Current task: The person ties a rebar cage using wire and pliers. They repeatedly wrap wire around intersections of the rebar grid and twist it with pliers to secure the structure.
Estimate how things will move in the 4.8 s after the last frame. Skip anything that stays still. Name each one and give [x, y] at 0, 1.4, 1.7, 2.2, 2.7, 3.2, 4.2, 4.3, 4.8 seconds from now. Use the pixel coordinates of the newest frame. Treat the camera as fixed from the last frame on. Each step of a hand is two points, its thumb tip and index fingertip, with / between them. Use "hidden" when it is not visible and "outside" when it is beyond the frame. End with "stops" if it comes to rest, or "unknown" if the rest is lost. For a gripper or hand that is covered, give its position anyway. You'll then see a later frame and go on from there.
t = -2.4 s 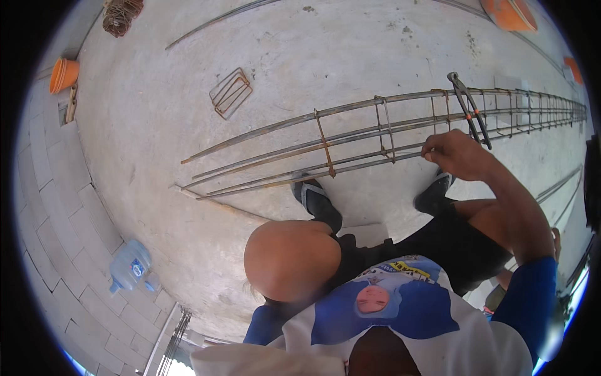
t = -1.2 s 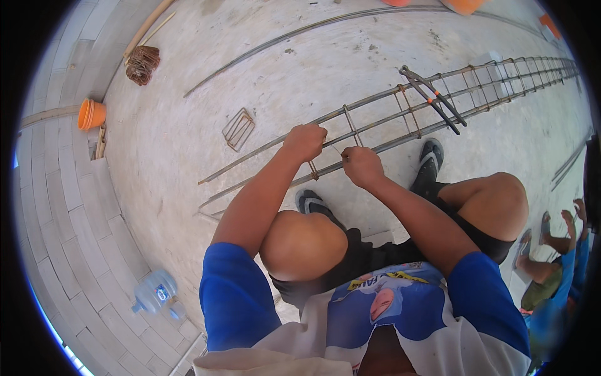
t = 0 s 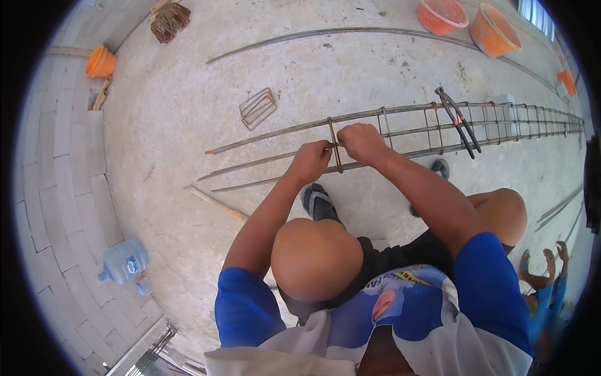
left hand: [329, 151]/[331, 147] [327, 164]/[331, 156] [326, 153]/[323, 142] [333, 144]/[329, 131] [325, 147]/[330, 138] [333, 148]/[335, 144] [335, 145]/[337, 133] [334, 150]/[335, 137] [328, 146]/[334, 143]
right hand: [348, 142]/[345, 143] [341, 139]/[343, 139] [342, 139]/[343, 138] [341, 140]/[342, 140] [338, 143]/[343, 141] [340, 149]/[339, 146] [363, 155]/[365, 142] [412, 122]/[420, 105] [465, 138]/[467, 122]

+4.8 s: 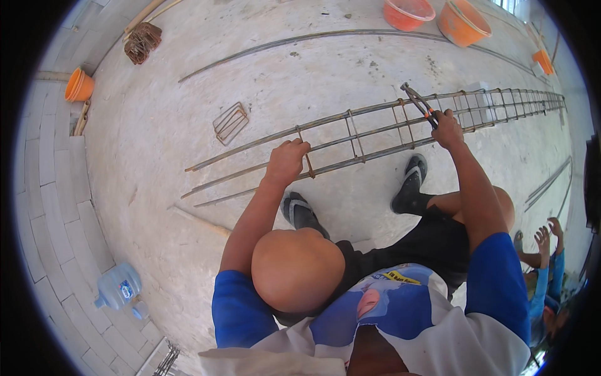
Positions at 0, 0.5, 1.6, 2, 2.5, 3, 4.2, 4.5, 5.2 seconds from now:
black pliers with orange bands: [425, 109] [389, 111] [304, 134] [299, 137] [306, 139] [299, 128] [310, 138] [315, 148] hidden
left hand: [298, 154]/[305, 150] [303, 158]/[298, 141] [304, 159]/[302, 148] [306, 159]/[303, 150] [322, 153]/[315, 130] [332, 129]/[323, 106] [341, 144]/[337, 124] [341, 151]/[336, 125] [336, 150]/[334, 126]
right hand: [437, 130]/[439, 114] [404, 127]/[394, 114] [325, 136]/[309, 116] [322, 139]/[305, 119] [339, 139]/[331, 134] [318, 113]/[308, 102] [332, 120]/[316, 109] [341, 145]/[340, 136] [334, 137]/[335, 135]

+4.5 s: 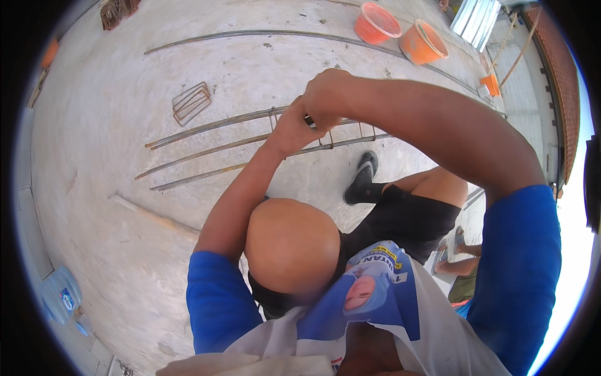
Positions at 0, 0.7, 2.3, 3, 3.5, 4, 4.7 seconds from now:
black pliers with orange bands: [309, 119] hidden [329, 145] [307, 142] [278, 157] [295, 139] [187, 249]
left hand: [324, 129]/[320, 106] [319, 128]/[317, 107] [212, 187]/[204, 178] unknown
right hand: [332, 120]/[329, 112] [325, 112]/[325, 111] [364, 163]/[344, 150] [312, 170]/[298, 157] [299, 178]/[280, 161] [311, 180]/[290, 161] [269, 101]/[268, 86]

